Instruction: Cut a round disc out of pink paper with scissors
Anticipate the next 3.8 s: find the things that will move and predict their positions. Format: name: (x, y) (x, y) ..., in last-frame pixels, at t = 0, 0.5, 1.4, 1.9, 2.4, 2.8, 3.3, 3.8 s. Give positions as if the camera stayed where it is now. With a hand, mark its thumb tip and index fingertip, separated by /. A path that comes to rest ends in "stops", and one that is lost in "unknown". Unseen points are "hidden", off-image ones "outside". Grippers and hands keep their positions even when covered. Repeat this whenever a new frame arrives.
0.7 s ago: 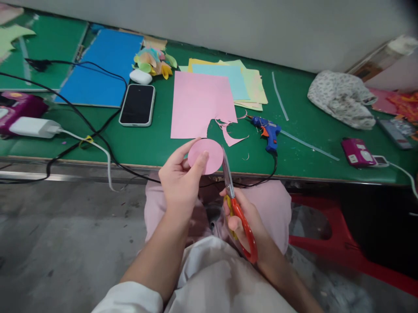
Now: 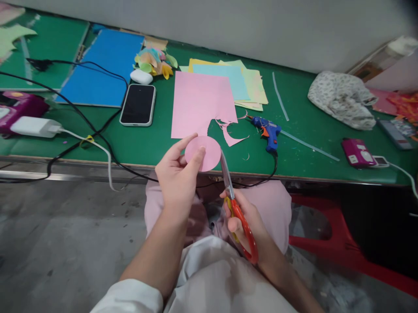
pink paper disc: (203, 153) (206, 154) (208, 157) (205, 156) (202, 155) (208, 158) (209, 159) (205, 157)
left hand: (205, 147)/(195, 136) (208, 147)/(197, 135) (211, 151)/(200, 137) (207, 148)/(197, 135) (205, 147)/(195, 133) (213, 152)/(201, 135) (215, 152)/(201, 133) (209, 147)/(196, 132)
right hand: (230, 225)/(220, 200) (230, 221)/(219, 197) (237, 228)/(220, 197) (231, 223)/(220, 200) (229, 226)/(220, 201) (239, 228)/(220, 197) (241, 229)/(221, 197) (223, 214)/(221, 201)

